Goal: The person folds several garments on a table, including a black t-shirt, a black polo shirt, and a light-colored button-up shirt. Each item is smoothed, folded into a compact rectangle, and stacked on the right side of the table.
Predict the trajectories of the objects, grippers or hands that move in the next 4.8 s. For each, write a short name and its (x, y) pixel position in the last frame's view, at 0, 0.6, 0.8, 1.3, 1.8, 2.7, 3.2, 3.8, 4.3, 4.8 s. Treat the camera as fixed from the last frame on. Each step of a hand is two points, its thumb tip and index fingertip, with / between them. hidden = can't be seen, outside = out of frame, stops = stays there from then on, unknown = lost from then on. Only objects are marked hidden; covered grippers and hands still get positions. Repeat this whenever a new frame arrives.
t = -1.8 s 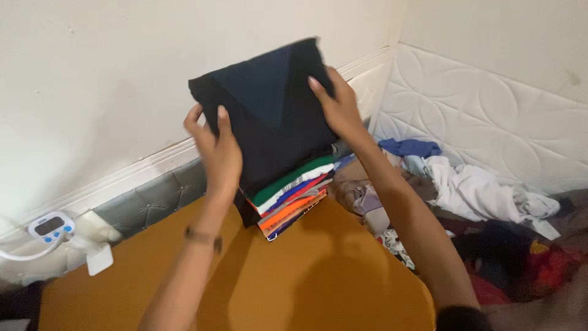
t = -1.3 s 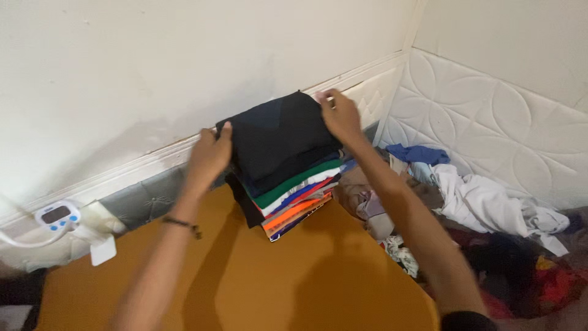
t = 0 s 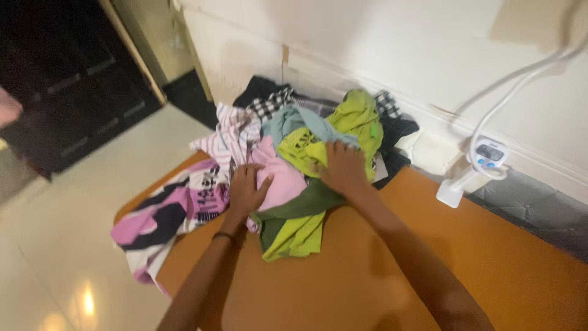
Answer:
light blue garment: (303, 122) (307, 92) (360, 68) (453, 203) outside (272, 128) (249, 117) (264, 125) stops
lime and olive green t-shirt: (323, 158) (323, 158) (323, 158) (323, 158) (323, 158) (349, 150) (342, 141) (295, 195) stops
black garment with thin grid lines: (397, 133) (397, 133) (397, 133) (397, 133) (397, 133) (397, 133) (385, 132) (374, 132) (464, 83) (571, 256)
black and white checkered shirt: (271, 103) (271, 103) (271, 103) (271, 103) (271, 103) (271, 103) (271, 103) (271, 103) (349, 158) (360, 167)
left hand: (272, 175)/(261, 166) (301, 162)/(277, 133) (306, 157)/(292, 125) (423, 198)/(422, 161) (503, 326)/(510, 327) (273, 107)/(255, 85) (239, 121)/(233, 118) (275, 157)/(274, 140) (277, 156)/(277, 136) (275, 163)/(279, 143)
right hand: (317, 161)/(333, 138) (356, 49)/(344, 44) (474, 23)/(468, 1) unknown

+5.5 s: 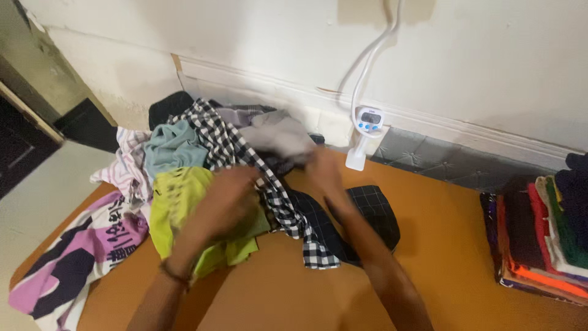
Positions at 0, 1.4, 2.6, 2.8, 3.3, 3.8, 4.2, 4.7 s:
black garment with thin grid lines: (363, 221) (333, 239) (249, 133) stops
light grey button-up shirt: (278, 136) (515, 256) (378, 277) (385, 301) (365, 287) (360, 298) (398, 124) (364, 245)
left hand: (251, 198)/(253, 180) (317, 233)/(322, 214) (258, 201)/(278, 190) (270, 220)/(287, 197) (303, 181)/(303, 179) (277, 222)/(272, 216) (254, 90)/(261, 55) (246, 252)/(248, 253)
right hand: (311, 159)/(308, 151) (571, 188)/(555, 175) (552, 290)/(567, 255) (561, 286)/(577, 259) (457, 307)/(465, 272) (466, 329)/(458, 289) outside outside

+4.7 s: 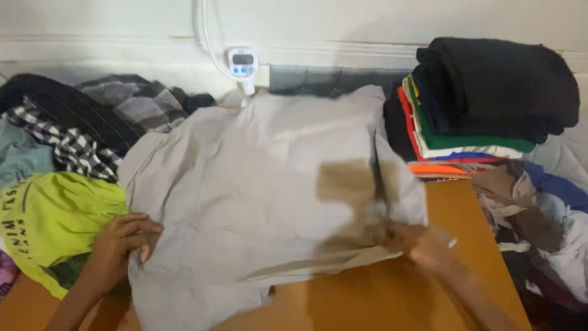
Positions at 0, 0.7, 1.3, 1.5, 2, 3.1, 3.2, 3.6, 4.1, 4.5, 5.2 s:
light grey button-up shirt: (271, 198) (268, 220) (272, 203) (270, 206) (274, 214) (269, 216) (269, 210) (279, 216) (279, 216) (284, 221) (271, 226)
left hand: (140, 249)/(142, 250) (159, 169)/(155, 173) (215, 131)/(209, 122) (211, 130)/(212, 124) (235, 170)/(225, 168) (209, 124)/(203, 121) (198, 103)/(188, 94) (251, 160)/(243, 143) (193, 244)/(191, 238) (136, 313)/(134, 315) outside
right hand: (404, 250)/(380, 236) (342, 166)/(342, 155) (339, 131)/(355, 120) (339, 136)/(344, 131) (335, 134)/(341, 133) (338, 145)/(334, 141) (340, 132)/(342, 123) (317, 155)/(326, 136) (383, 272)/(378, 247) (426, 295)/(419, 276) (424, 258)/(421, 247)

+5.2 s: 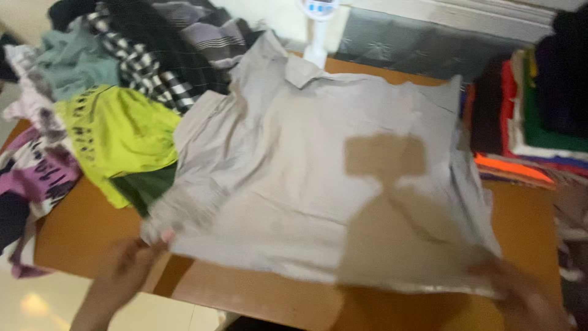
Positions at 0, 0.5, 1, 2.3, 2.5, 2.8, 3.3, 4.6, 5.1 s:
light grey button-up shirt: (317, 179) (336, 150) (332, 151) (319, 202) (319, 202) (319, 202) (313, 183) (311, 216) (313, 224)
left hand: (167, 245)/(157, 252) (240, 142)/(223, 122) (205, 153)/(174, 145) (156, 210)/(153, 198) (246, 174)/(254, 158) (290, 126)/(291, 105) (251, 73)/(237, 77) (192, 185)/(183, 189) (185, 209)/(186, 193)
right hand: (477, 255)/(477, 244) (478, 187)/(485, 183) (467, 215)/(489, 205) (491, 298)/(503, 275) (436, 210)/(447, 189) (397, 137)/(406, 120) (428, 150)/(432, 137) (484, 200)/(486, 195) (496, 217)/(494, 223)

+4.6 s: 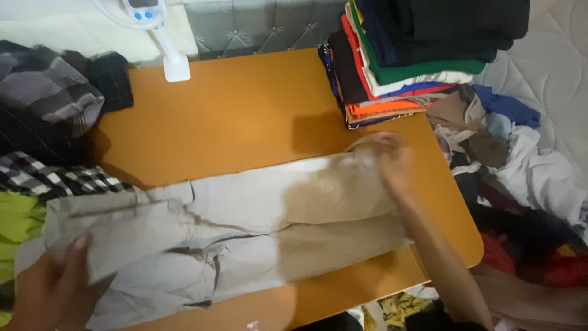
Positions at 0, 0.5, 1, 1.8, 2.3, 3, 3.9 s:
light grey button-up shirt: (225, 230) (233, 235) (234, 227) (194, 240) (179, 248) (179, 207) (245, 163)
left hand: (80, 254)/(72, 262) (86, 283)/(78, 265) (147, 227)/(134, 198) (58, 299)/(23, 307) (58, 314)/(40, 307) (38, 211)/(22, 189) (155, 82)/(144, 69)
right hand: (374, 146)/(374, 141) (388, 156)/(388, 161) (402, 133)/(397, 129) (99, 219)/(96, 186) (95, 238)/(80, 208) (130, 168)/(118, 135) (277, 151)/(280, 124)

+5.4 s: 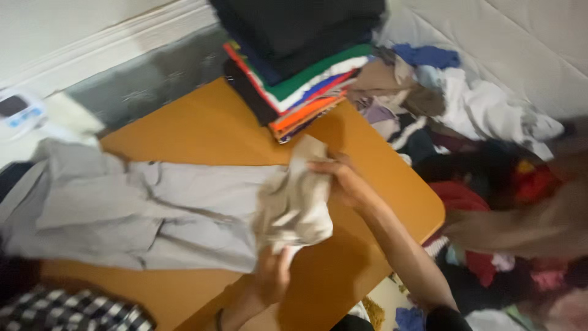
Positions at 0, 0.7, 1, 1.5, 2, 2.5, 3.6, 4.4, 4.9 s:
light grey button-up shirt: (175, 210) (144, 214) (143, 214) (143, 201) (145, 210) (224, 218) (180, 227) (181, 225) (202, 225)
left hand: (287, 249)/(289, 222) (201, 245)/(210, 244) (198, 258)/(223, 270) (205, 197)/(204, 172) (212, 205)/(208, 180) (286, 196)/(267, 173) (182, 214)/(190, 207) (201, 253)/(189, 220) (194, 232)/(188, 209)
right hand: (311, 167)/(307, 152) (220, 188)/(213, 174) (220, 187)/(211, 168) (208, 216)/(219, 181) (258, 205)/(274, 171) (328, 173)/(333, 159) (200, 227)/(191, 202) (224, 177)/(218, 162) (211, 209)/(201, 190)

